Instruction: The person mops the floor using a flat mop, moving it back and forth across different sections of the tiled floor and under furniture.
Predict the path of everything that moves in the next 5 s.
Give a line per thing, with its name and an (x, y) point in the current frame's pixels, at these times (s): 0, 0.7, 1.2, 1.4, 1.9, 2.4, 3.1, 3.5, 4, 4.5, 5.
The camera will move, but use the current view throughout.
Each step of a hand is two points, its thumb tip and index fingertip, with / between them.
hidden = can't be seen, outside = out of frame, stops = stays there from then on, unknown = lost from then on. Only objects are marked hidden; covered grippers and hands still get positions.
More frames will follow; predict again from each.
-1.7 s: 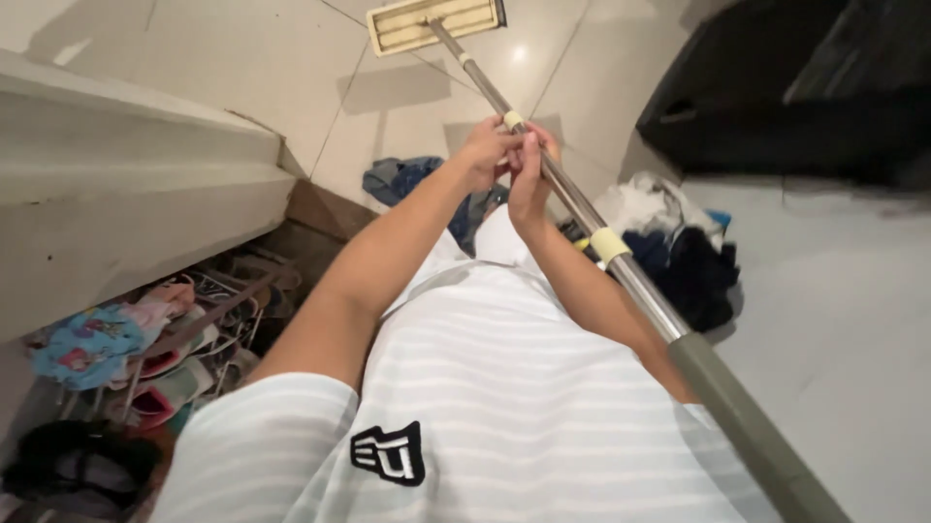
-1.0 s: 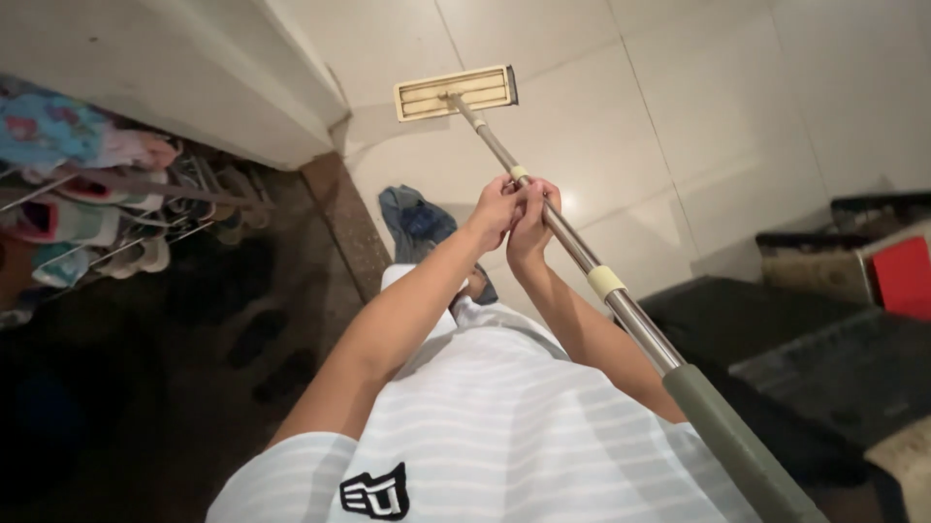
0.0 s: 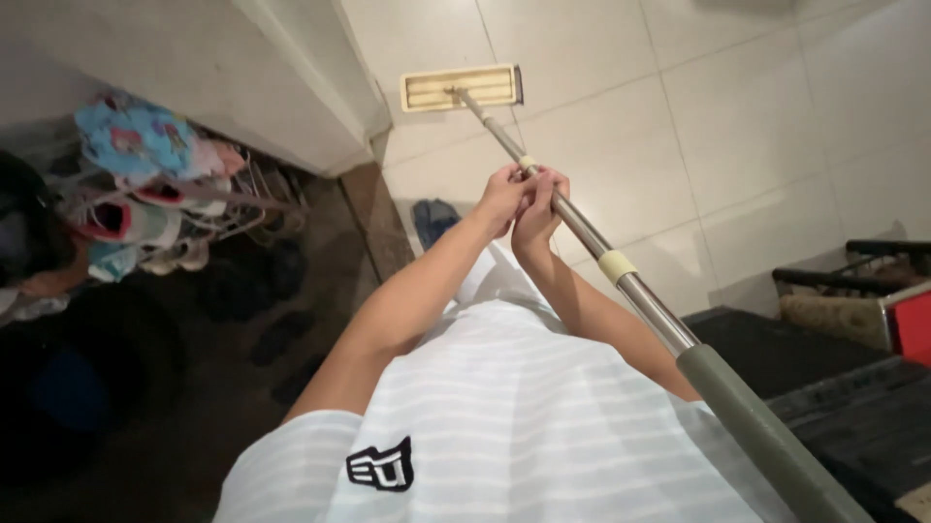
flat mop with metal pole and cream head: (527, 163) (535, 34) (553, 2) outside outside outside outside outside outside outside outside
left hand: (540, 173)/(539, 173) (550, 45)/(543, 44) (568, 11)/(558, 12) outside outside outside outside outside outside outside outside
right hand: (550, 176)/(540, 173) (562, 41)/(551, 44) (583, 8)/(571, 14) outside outside outside outside outside outside outside outside

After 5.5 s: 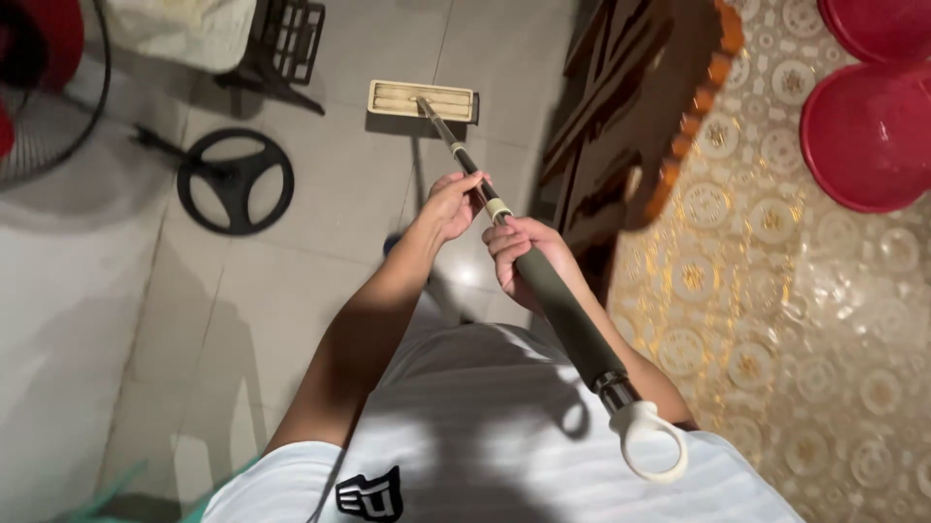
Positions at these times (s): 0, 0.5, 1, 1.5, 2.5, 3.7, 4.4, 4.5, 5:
flat mop with metal pole and cream head: (457, 148) outside outside outside outside outside outside outside outside
left hand: (477, 174)/(479, 173) outside outside outside outside outside outside outside outside
right hand: (511, 216)/(507, 220) outside outside outside outside outside outside outside outside

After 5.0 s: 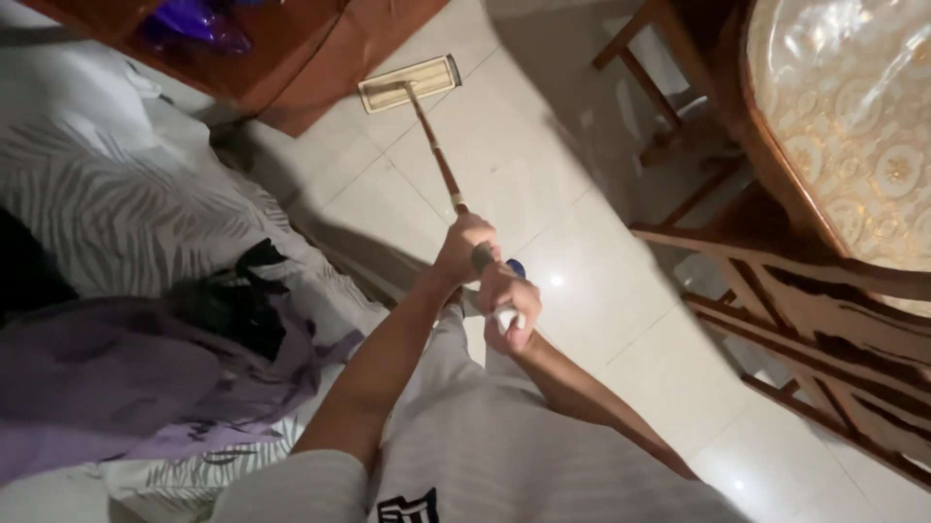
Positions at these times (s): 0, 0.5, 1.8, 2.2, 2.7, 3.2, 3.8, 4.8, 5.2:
flat mop with metal pole and cream head: (435, 147) (428, 145) (440, 162) (432, 165) (427, 172) (431, 193) (430, 178) (448, 93) (444, 70)
left hand: (503, 247)/(493, 248) (500, 227)/(487, 234) (495, 239)/(481, 249) (496, 249)/(484, 258) (498, 261)/(484, 264) (501, 283)/(487, 287) (492, 259)/(480, 264) (469, 166)/(467, 166) (467, 165)/(466, 161)
right hand: (522, 328)/(495, 310) (514, 328)/(495, 294) (501, 351)/(494, 321) (512, 365)/(496, 333) (504, 357)/(492, 328) (518, 393)/(499, 364) (499, 372)/(482, 343) (522, 285)/(495, 257) (498, 256)/(481, 241)

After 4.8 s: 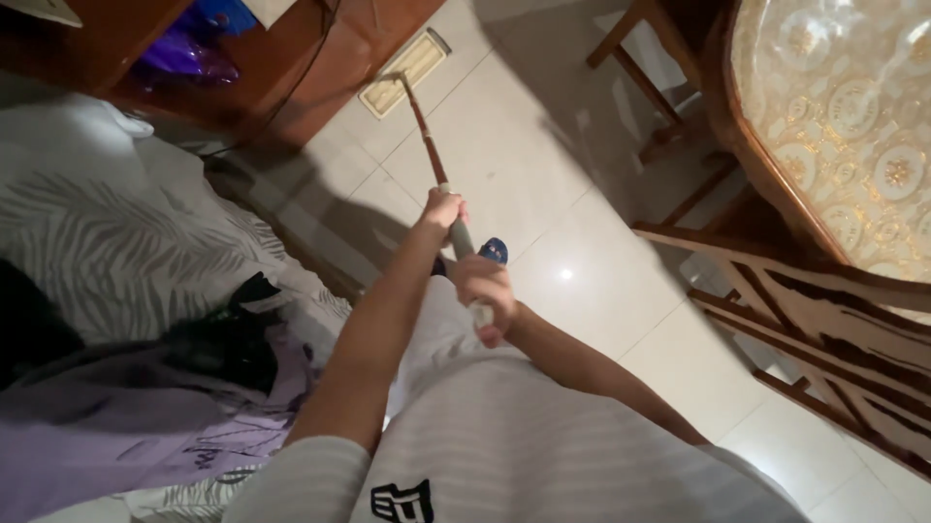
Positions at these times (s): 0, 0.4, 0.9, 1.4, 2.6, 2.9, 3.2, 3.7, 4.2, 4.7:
flat mop with metal pole and cream head: (426, 135) (421, 115) (439, 49) outside (450, 31) (426, 67) (458, 16) outside outside outside
left hand: (458, 195)/(456, 195) (456, 195)/(454, 192) (485, 139)/(480, 137) (524, 80)/(520, 78) (480, 107)/(473, 108) (454, 148)/(442, 151) (476, 110)/(464, 112) outside outside outside
right hand: (495, 337)/(472, 303) (469, 310)/(458, 289) (468, 212)/(460, 207) (531, 86)/(519, 100) (482, 161)/(474, 161) (397, 234)/(408, 221) (436, 163)/(437, 162) outside outside outside

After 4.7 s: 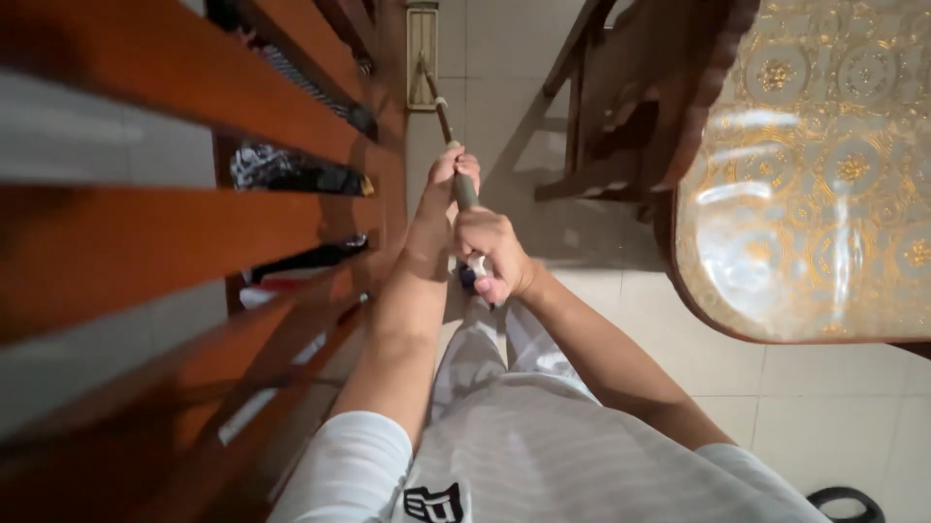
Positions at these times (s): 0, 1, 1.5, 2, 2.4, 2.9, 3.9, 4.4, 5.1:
flat mop with metal pole and cream head: (439, 103) (430, 104) (440, 106) (447, 69) (453, 141) (454, 92) (499, 125) (535, 234) (532, 354)
left hand: (468, 135)/(461, 153) (434, 153)/(443, 159) (441, 150)/(455, 160) (450, 136)/(451, 146) (481, 195)/(483, 203) (474, 142)/(476, 146) (531, 167)/(527, 166) (558, 253)/(558, 256) (563, 342)/(560, 341)
right hand: (479, 282)/(479, 257) (462, 250)/(459, 234) (452, 226)/(456, 215) (453, 213)/(463, 194) (537, 330)/(532, 311) (512, 260)/(499, 250) (594, 299)/(570, 278) (668, 454)/(629, 409) outside

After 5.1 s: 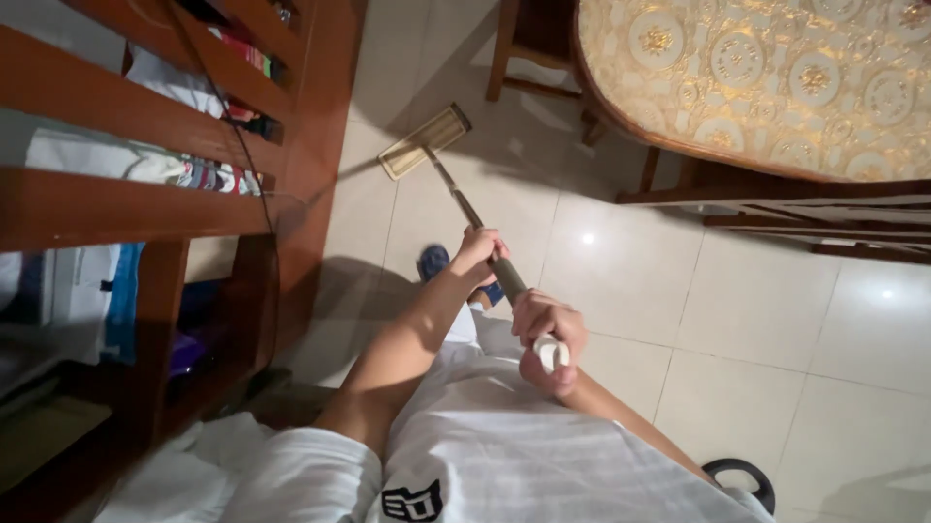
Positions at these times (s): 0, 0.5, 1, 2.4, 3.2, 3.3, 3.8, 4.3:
flat mop with metal pole and cream head: (454, 189) (444, 166) (454, 44) (452, 206) (468, 59) (471, 67) (473, 51) (455, 150)
left hand: (500, 233)/(497, 233) (475, 202)/(473, 213) (465, 103)/(468, 112) (492, 257)/(487, 256) (478, 143)/(476, 140) (478, 164)/(476, 158) (480, 123)/(480, 130) (473, 209)/(472, 208)
right hand: (570, 374)/(537, 339) (517, 343)/(500, 323) (486, 207)/(478, 199) (536, 424)/(509, 385) (482, 182)/(480, 198) (484, 207)/(482, 221) (493, 157)/(490, 177) (501, 300)/(499, 306)

